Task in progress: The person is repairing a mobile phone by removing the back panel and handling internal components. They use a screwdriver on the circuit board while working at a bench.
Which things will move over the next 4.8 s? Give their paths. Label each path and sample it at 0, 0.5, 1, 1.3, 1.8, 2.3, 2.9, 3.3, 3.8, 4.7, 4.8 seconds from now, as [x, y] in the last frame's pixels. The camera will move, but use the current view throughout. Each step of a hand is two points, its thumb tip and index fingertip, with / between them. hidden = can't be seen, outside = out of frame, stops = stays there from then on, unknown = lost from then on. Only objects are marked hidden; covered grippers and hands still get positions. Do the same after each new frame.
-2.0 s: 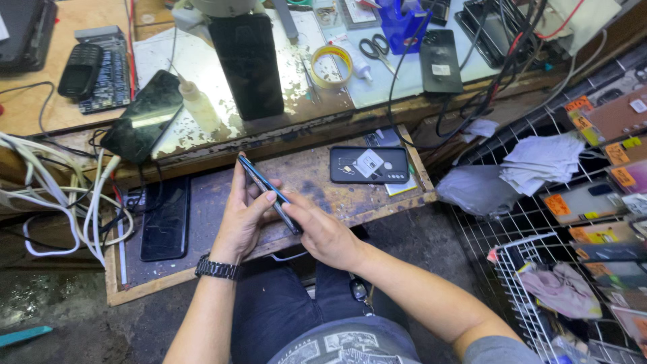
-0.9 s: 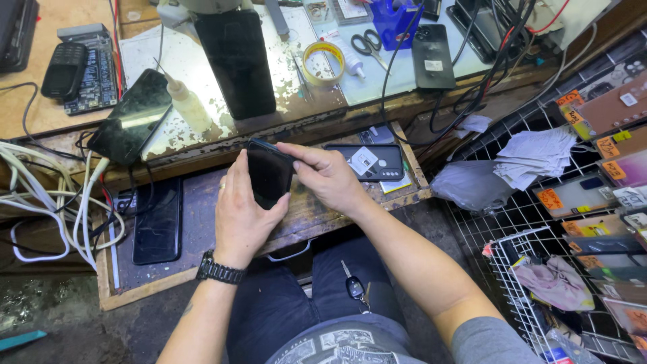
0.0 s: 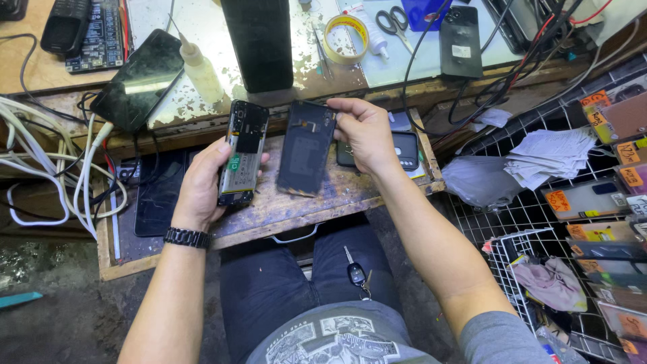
phone body with exposed battery: [243, 154] [251, 170] [265, 180] [270, 189] [272, 190] [272, 193] [215, 203] [214, 205] [212, 195] stops
phone back cover with orange flex cable: [306, 148] [307, 165] [315, 183] [315, 194] [318, 209] [318, 209] [314, 191] [316, 190] [316, 190] [249, 242] [248, 240]
left hand: [227, 143]/[253, 135] [253, 169]/[261, 154] [269, 188]/[272, 161] [273, 197]/[275, 168] [277, 198]/[278, 169] [278, 201]/[279, 171] [211, 199]/[206, 178] [210, 204]/[187, 186] [242, 203]/[234, 188] [204, 233]/[215, 225] [202, 232]/[213, 225]
right hand: [337, 115]/[329, 103] [328, 125]/[320, 117] [328, 140]/[320, 134] [306, 166]/[304, 158] [289, 170]/[288, 164] [289, 171]/[291, 165] [318, 183]/[317, 176] [327, 234]/[327, 212] [344, 194]/[339, 185] [265, 194]/[257, 190] [261, 193]/[259, 191]

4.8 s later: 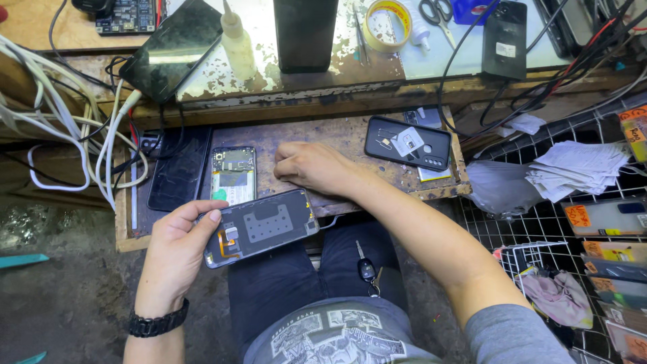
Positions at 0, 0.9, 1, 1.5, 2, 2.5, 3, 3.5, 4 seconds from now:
phone body with exposed battery: [234, 182] [234, 182] [234, 182] [283, 155] [291, 141] [284, 150] stops
phone back cover with orange flex cable: [262, 226] [328, 193] [330, 196] [333, 209] [332, 228] [336, 220] [330, 218] stops
left hand: [217, 214]/[228, 207] [303, 175]/[298, 164] [280, 180]/[264, 162] [279, 179]/[278, 133] [298, 177]/[303, 140] [321, 246]/[324, 200] [322, 240]/[308, 180] [325, 237]/[307, 175] [325, 236]/[307, 171]
right hand: [280, 179]/[278, 176] [347, 177]/[349, 171] [350, 178]/[352, 173] [350, 192]/[354, 187] [352, 205]/[353, 200] [350, 194]/[350, 192] [334, 198]/[338, 195] [325, 199]/[328, 194] [325, 198]/[328, 194]

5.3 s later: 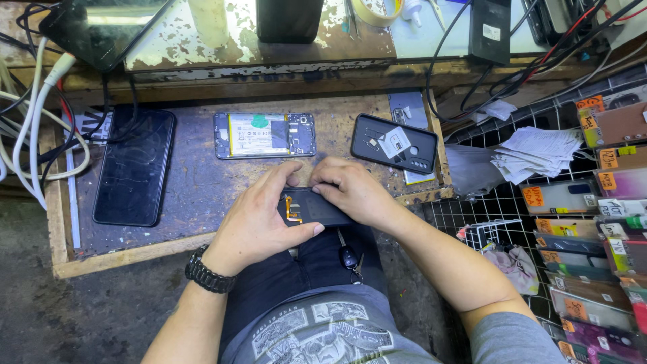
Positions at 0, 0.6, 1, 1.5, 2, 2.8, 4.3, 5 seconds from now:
phone back cover with orange flex cable: [313, 207] [313, 207] [311, 207] [311, 208] [310, 206] [302, 199] stops
left hand: [316, 229]/[297, 161] [316, 229]/[297, 161] [316, 230]/[298, 161] [314, 230]/[297, 161] [312, 231]/[294, 163] [293, 228]/[268, 174] [302, 225]/[273, 171] [300, 224]/[272, 170]
right hand: [316, 190]/[315, 186] [316, 189]/[315, 184] [315, 192]/[316, 184] [313, 190]/[316, 184] [307, 189]/[311, 183] [480, 15]/[487, 3] outside outside

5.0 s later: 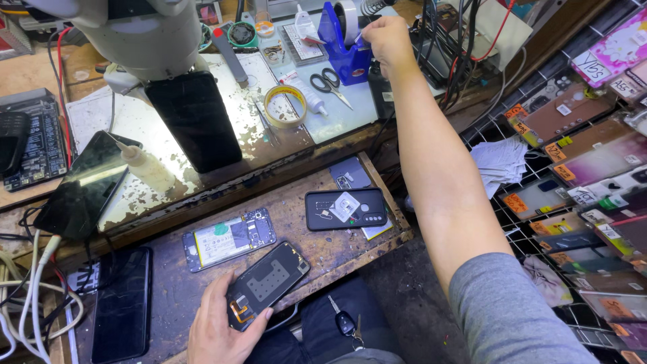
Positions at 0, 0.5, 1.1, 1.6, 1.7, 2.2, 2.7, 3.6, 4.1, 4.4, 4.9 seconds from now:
left hand: [267, 311]/[228, 271] [267, 313]/[230, 270] [268, 314]/[229, 273] [266, 313]/[224, 272] [263, 308]/[217, 271] [268, 308]/[217, 272] [265, 315]/[220, 277] [243, 330]/[221, 289] [231, 297]/[231, 288] [231, 295]/[233, 287] [234, 299]/[239, 285]
right hand: [360, 29]/[362, 28] [363, 33]/[370, 26] [363, 50]/[381, 46] [361, 102]/[368, 98] [346, 151]/[349, 148] [295, 264]/[269, 261] [290, 269]/[252, 280] [291, 270]/[247, 288] [294, 269]/[249, 288] [297, 269]/[252, 287] [299, 269]/[256, 285]

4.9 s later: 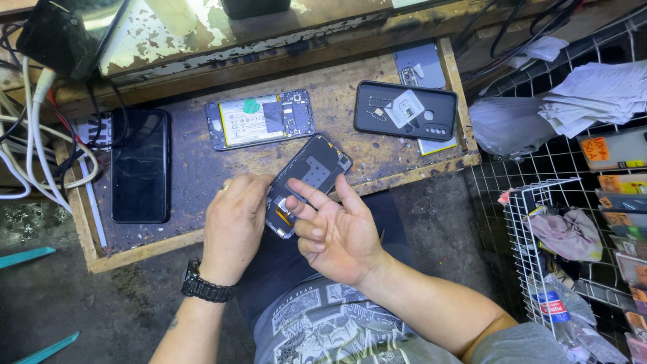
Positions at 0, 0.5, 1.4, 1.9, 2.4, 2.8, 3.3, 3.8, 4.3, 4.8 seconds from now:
phone back cover with orange flex cable: [306, 185] [307, 183] [307, 182] [307, 181] [306, 181] [306, 181] [305, 179] [298, 187] [296, 190] [292, 189]
left hand: [264, 193]/[272, 179] [266, 190]/[270, 181] [263, 191]/[271, 175] [264, 193]/[270, 174] [264, 197]/[271, 181] [264, 203]/[279, 179] [266, 205]/[274, 181] [264, 204]/[275, 183] [263, 190]/[251, 175] [263, 192]/[254, 180]
right hand: [342, 176]/[291, 183] [344, 175]/[291, 180] [341, 175]/[290, 180] [342, 175]/[290, 181] [342, 173]/[290, 180] [342, 173]/[289, 180] [343, 179]/[291, 188] [305, 192]/[281, 177] [301, 199]/[275, 182] [299, 181]/[282, 172]

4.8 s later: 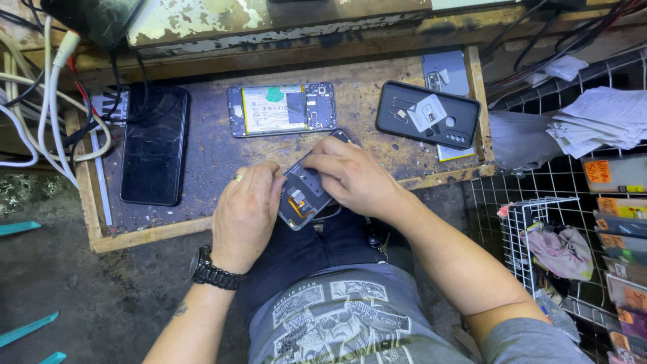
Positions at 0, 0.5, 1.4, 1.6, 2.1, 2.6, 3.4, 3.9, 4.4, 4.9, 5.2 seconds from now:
phone body with exposed battery: [281, 109] [281, 109] [282, 108] [282, 111] [276, 128] [283, 170] [290, 159] [295, 157] stops
phone back cover with orange flex cable: [314, 182] [315, 186] [345, 172] [366, 162] [380, 137] [337, 129] [296, 100] stops
black phone case holding SIM parts: [428, 114] [428, 114] [428, 114] [428, 114] [428, 114] [428, 114] [417, 114] [416, 115] [414, 117] [431, 95] [452, 88]
left hand: [283, 182]/[275, 169] [282, 181]/[272, 167] [282, 156]/[266, 109] [288, 151]/[282, 92] [282, 157]/[267, 104] [283, 197]/[270, 151] [290, 187]/[275, 144] [297, 185]/[280, 136] [297, 186]/[280, 143] stops
right hand: [320, 175]/[304, 164] [298, 173]/[304, 167] [367, 151]/[366, 144] [394, 145]/[395, 141] [409, 136]/[410, 131] [363, 118]/[365, 113] [462, 113]/[463, 102] [457, 102]/[450, 92] [456, 82]/[453, 72] [477, 86]/[477, 76] [507, 99]/[507, 91]

